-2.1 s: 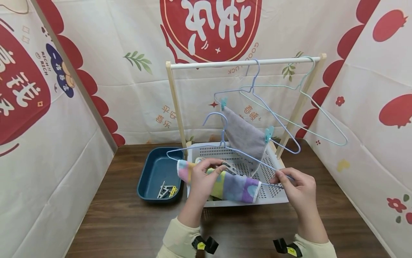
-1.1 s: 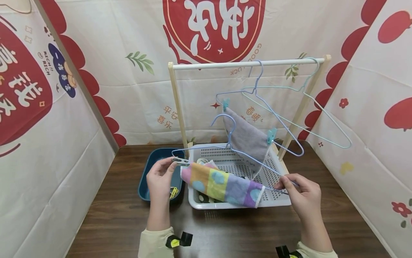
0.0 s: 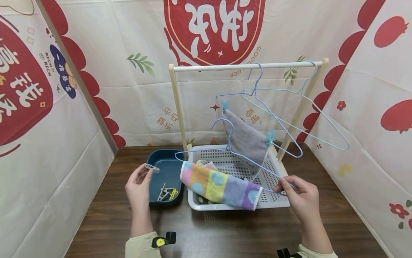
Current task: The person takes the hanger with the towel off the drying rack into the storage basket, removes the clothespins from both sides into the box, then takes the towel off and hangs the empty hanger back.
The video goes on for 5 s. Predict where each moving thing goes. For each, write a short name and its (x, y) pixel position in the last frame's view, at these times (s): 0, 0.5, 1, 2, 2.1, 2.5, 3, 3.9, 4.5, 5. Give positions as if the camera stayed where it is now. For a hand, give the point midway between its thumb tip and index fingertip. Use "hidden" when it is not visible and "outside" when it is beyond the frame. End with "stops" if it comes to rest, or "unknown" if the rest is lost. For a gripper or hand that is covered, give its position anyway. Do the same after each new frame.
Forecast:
blue wire hanger: (229, 147) (228, 147) (229, 148) (226, 144) (226, 144) (227, 144) (229, 139) (216, 138) (209, 134) (196, 138)
rainbow dotted towel: (221, 186) (220, 187) (220, 187) (221, 184) (221, 184) (221, 183) (224, 182) (228, 185) (232, 184) (230, 182)
pale gray clothespin: (153, 168) (148, 175) (148, 181) hidden hidden hidden (148, 200) stops
left hand: (156, 166) (156, 173) (157, 179) (166, 172) (171, 171) (183, 167) (194, 167) (210, 172) (227, 179) (234, 182)
right hand: (286, 182) (285, 183) (286, 183) (289, 177) (288, 178) (290, 178) (289, 176) (271, 177) (260, 175) (251, 179)

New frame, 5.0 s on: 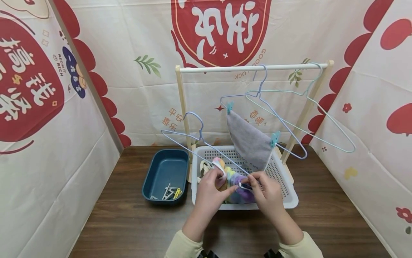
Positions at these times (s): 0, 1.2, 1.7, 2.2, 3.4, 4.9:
blue wire hanger: (201, 138) (214, 128) (225, 127) (232, 125) (255, 118) (274, 111)
rainbow dotted towel: (234, 182) (235, 180) (235, 178) (236, 177) (237, 167) (241, 162)
left hand: (238, 182) (230, 182) (228, 185) (224, 185) (214, 182) (204, 182)
right hand: (254, 179) (260, 175) (268, 173) (276, 172) (297, 166) (311, 166)

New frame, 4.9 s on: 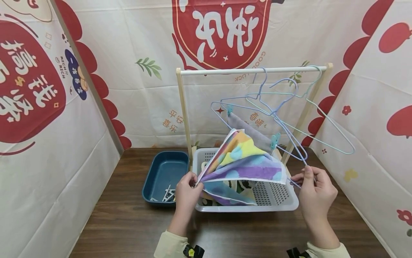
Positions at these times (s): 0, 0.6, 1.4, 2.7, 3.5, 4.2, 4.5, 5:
blue wire hanger: (274, 113) (274, 112) (280, 109) (259, 104) (238, 93) (223, 98) (222, 100) (225, 99)
rainbow dotted towel: (241, 163) (240, 162) (244, 156) (234, 189) stops
left hand: (205, 183) (201, 184) (201, 183) (208, 180) (200, 177) (197, 176) stops
right hand: (311, 168) (312, 167) (316, 164) (294, 156) (273, 140) (260, 138) (257, 141) (258, 142)

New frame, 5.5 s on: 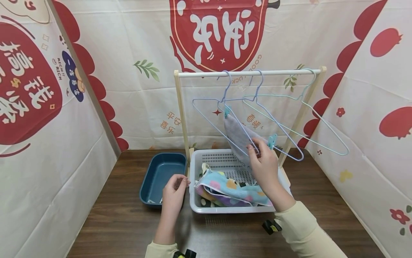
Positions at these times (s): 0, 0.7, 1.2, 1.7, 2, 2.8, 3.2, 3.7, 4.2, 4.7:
blue wire hanger: (255, 98) (255, 98) (255, 98) (255, 98) (255, 98) (255, 98) (260, 94) (272, 92) (280, 88) (286, 86)
gray towel: (241, 138) (241, 138) (241, 138) (241, 138) (241, 138) (245, 145) (247, 144) (253, 142) (255, 140) (254, 135)
teal clothespin: (227, 112) (227, 112) (227, 112) (227, 112) (227, 112) (226, 111) (225, 109) (233, 102) (237, 97) (235, 92)
teal clothespin: (272, 141) (272, 141) (272, 141) (272, 141) (272, 141) (270, 142) (272, 140) (280, 140) (284, 137) (288, 137)
left hand: (193, 179) (193, 178) (195, 176) (203, 174) (208, 173) (213, 174) stops
right hand: (257, 143) (267, 148) (275, 153) (292, 151) (297, 143) (292, 139) (295, 138) (306, 137) (310, 135) (316, 137)

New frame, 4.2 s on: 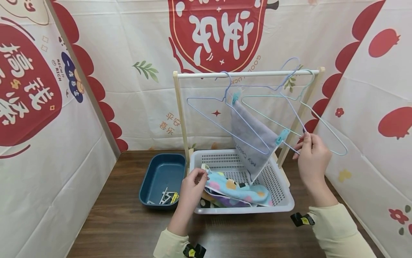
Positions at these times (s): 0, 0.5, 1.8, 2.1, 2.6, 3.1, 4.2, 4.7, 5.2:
blue wire hanger: (279, 89) (285, 87) (313, 112) (310, 109) (282, 118) (279, 120) (253, 136) (237, 140) (232, 142)
gray towel: (254, 140) (254, 136) (258, 153) (253, 156) (242, 162) (242, 169) (235, 186) (228, 191) (226, 193)
teal clothespin: (236, 97) (234, 93) (244, 105) (235, 110) (214, 125) (208, 134) (186, 169) (181, 175) (184, 174)
teal clothespin: (283, 137) (287, 138) (303, 168) (301, 170) (290, 172) (293, 174) (286, 180) (275, 178) (270, 177)
left hand: (214, 174) (213, 174) (208, 173) (200, 172) (191, 170) (185, 164) (181, 156) (179, 163) (185, 167)
right hand: (309, 136) (315, 138) (337, 171) (335, 172) (322, 170) (324, 171) (315, 167) (301, 165) (293, 166)

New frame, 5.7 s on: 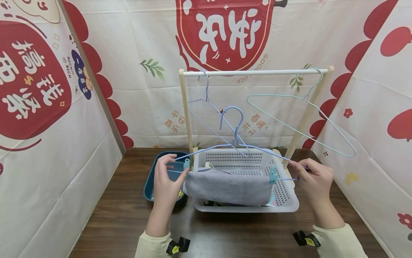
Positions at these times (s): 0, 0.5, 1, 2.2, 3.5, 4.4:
blue wire hanger: (235, 141) (234, 142) (236, 136) (234, 141) (239, 140) (243, 134)
left hand: (189, 165) (193, 169) (194, 170) (192, 168) (191, 175) (187, 176)

